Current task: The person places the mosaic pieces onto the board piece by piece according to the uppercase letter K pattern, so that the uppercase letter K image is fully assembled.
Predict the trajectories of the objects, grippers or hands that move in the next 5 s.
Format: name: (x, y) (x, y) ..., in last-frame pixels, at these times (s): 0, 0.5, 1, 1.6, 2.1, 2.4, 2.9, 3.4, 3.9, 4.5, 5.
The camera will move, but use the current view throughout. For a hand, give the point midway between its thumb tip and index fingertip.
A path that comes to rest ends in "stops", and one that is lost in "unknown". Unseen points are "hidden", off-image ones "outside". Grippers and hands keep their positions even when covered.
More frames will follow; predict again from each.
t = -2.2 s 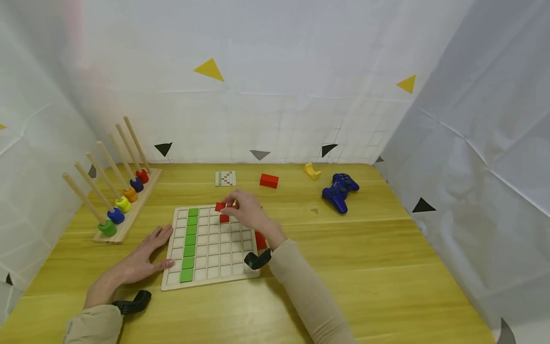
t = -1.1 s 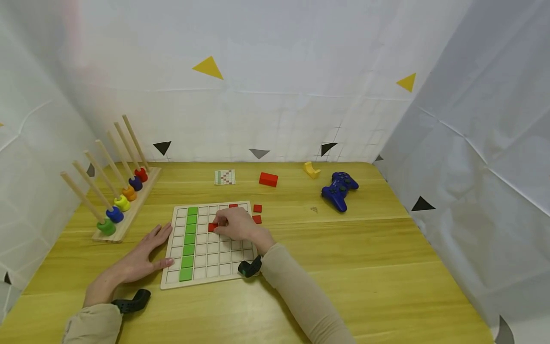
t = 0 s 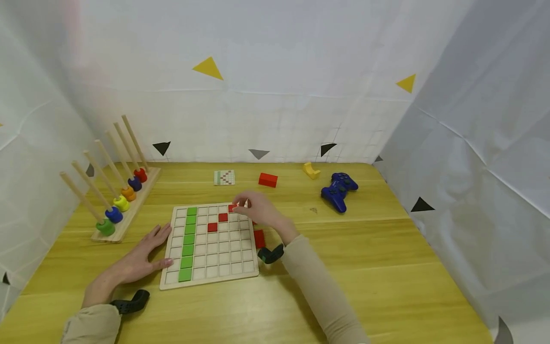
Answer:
red square mosaic tile: (257, 209) (257, 209) (257, 209) (257, 208) (258, 206) (248, 203) (209, 218) (202, 235) stops
right hand: (239, 209) (259, 203) (263, 209) (263, 209) (264, 207) (254, 204) (215, 220) (207, 237) (207, 241) (206, 241) (208, 232)

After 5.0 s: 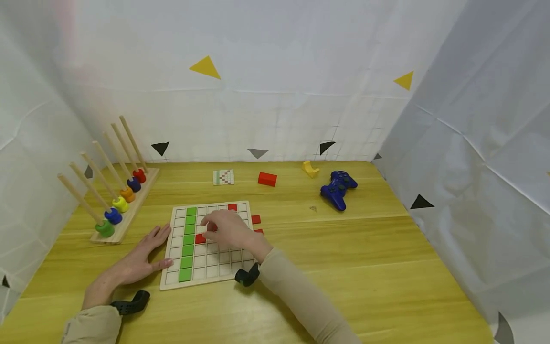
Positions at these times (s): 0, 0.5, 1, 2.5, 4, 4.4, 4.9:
red square mosaic tile: (256, 219) (256, 219) (256, 219) (256, 217) (211, 249) stops
right hand: (208, 232) (247, 214) (263, 215) (260, 219) (218, 250) (218, 249) (220, 242)

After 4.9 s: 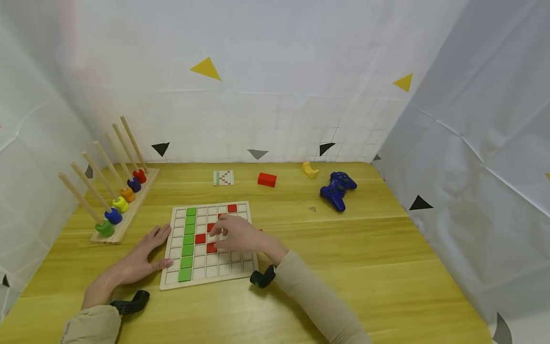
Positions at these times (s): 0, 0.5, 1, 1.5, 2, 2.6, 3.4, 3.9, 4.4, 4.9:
red square mosaic tile: (260, 230) (260, 230) (260, 230) (258, 233) (260, 230) (264, 228) (238, 244) (224, 257) stops
right hand: (219, 242) (258, 225) (267, 232) (266, 232) (264, 230) (270, 230) (244, 246) (231, 260) stops

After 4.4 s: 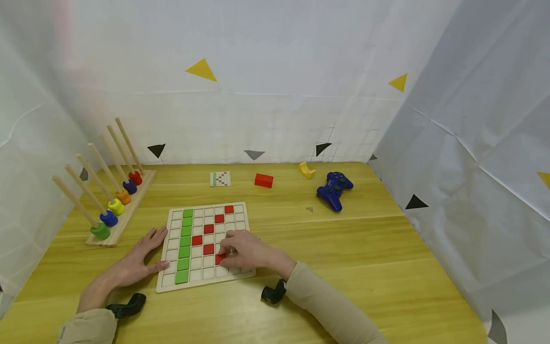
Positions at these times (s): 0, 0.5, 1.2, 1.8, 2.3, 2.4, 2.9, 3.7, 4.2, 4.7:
red square mosaic tile: (256, 244) (256, 244) (256, 244) (257, 242) (258, 240) (258, 240) (253, 241) (235, 266) stops
right hand: (227, 262) (227, 260) (259, 238) (262, 243) (265, 242) (265, 242) (260, 244) (243, 267) stops

